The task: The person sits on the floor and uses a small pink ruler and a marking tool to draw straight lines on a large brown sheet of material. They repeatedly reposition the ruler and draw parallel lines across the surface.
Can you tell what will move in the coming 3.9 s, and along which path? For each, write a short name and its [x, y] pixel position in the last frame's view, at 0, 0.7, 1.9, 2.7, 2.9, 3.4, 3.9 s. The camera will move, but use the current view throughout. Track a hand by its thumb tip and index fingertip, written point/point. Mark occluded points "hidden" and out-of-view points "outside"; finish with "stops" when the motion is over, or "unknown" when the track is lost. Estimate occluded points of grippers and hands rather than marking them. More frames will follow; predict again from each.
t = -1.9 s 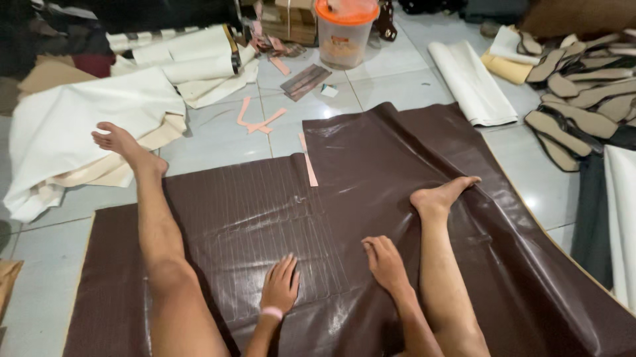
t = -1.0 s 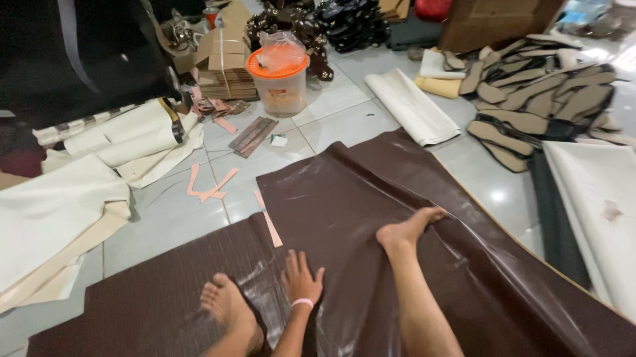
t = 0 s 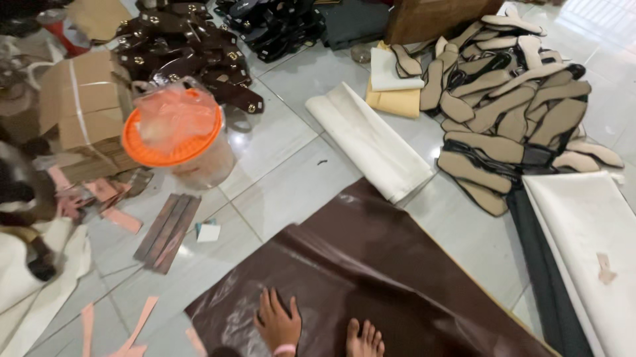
pink ruler strip: [197, 343] [197, 343] [253, 279] [255, 286] [239, 295] [241, 302] [240, 303]
left hand: [292, 299]/[271, 290] [288, 277]/[270, 262] [275, 328]/[257, 309] outside/[172, 334] outside/[184, 331] stops
right hand: [396, 281]/[410, 260] [397, 178]/[412, 163] [394, 318]/[389, 294] outside/[235, 330] outside/[216, 342] outside/[216, 348] outside/[218, 349]

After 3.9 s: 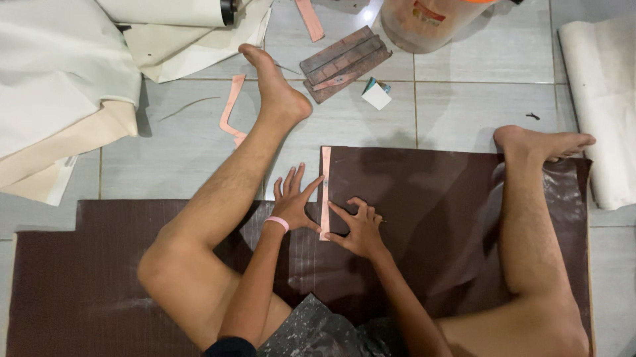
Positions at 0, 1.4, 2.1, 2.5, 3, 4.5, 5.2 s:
pink ruler strip: [326, 193] [327, 193] [331, 194] [333, 189] [333, 193] [345, 188] [341, 183]
thin marking pen: hidden [377, 192] [333, 187] [344, 142] [343, 243] [384, 202] [382, 198]
left hand: [319, 238]/[323, 178] [337, 211]/[336, 186] [244, 46]/[253, 52] [336, 213]/[336, 189] [329, 231]/[329, 182] [343, 218]/[341, 165] [345, 216]/[346, 161]
right hand: [325, 240]/[331, 208] [370, 184]/[371, 180] [329, 203]/[325, 204] [353, 143]/[346, 141] [358, 251]/[346, 246] [351, 229]/[355, 196] [349, 226]/[352, 196]

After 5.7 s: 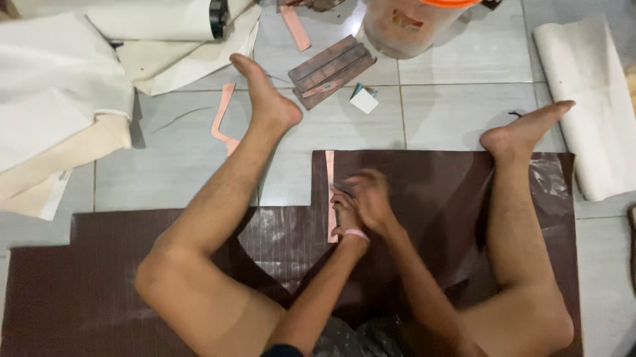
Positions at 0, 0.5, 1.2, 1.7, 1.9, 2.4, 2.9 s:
pink ruler strip: [331, 196] [330, 191] [335, 204] [336, 205] [336, 206] [337, 206] [345, 202]
thin marking pen: [343, 185] [330, 205] [344, 206] [356, 245] [351, 203] [370, 205] [381, 219]
left hand: [344, 218]/[346, 194] [341, 217]/[346, 194] [335, 248]/[333, 192] [337, 248]/[332, 195] [337, 249]/[333, 195] [339, 249]/[339, 191] [343, 237]/[341, 183]
right hand: [352, 192]/[348, 186] [337, 219]/[331, 214] [352, 221]/[343, 210] [368, 251]/[357, 249] [365, 214]/[357, 211] [370, 208]/[366, 206] [350, 251]/[353, 216]

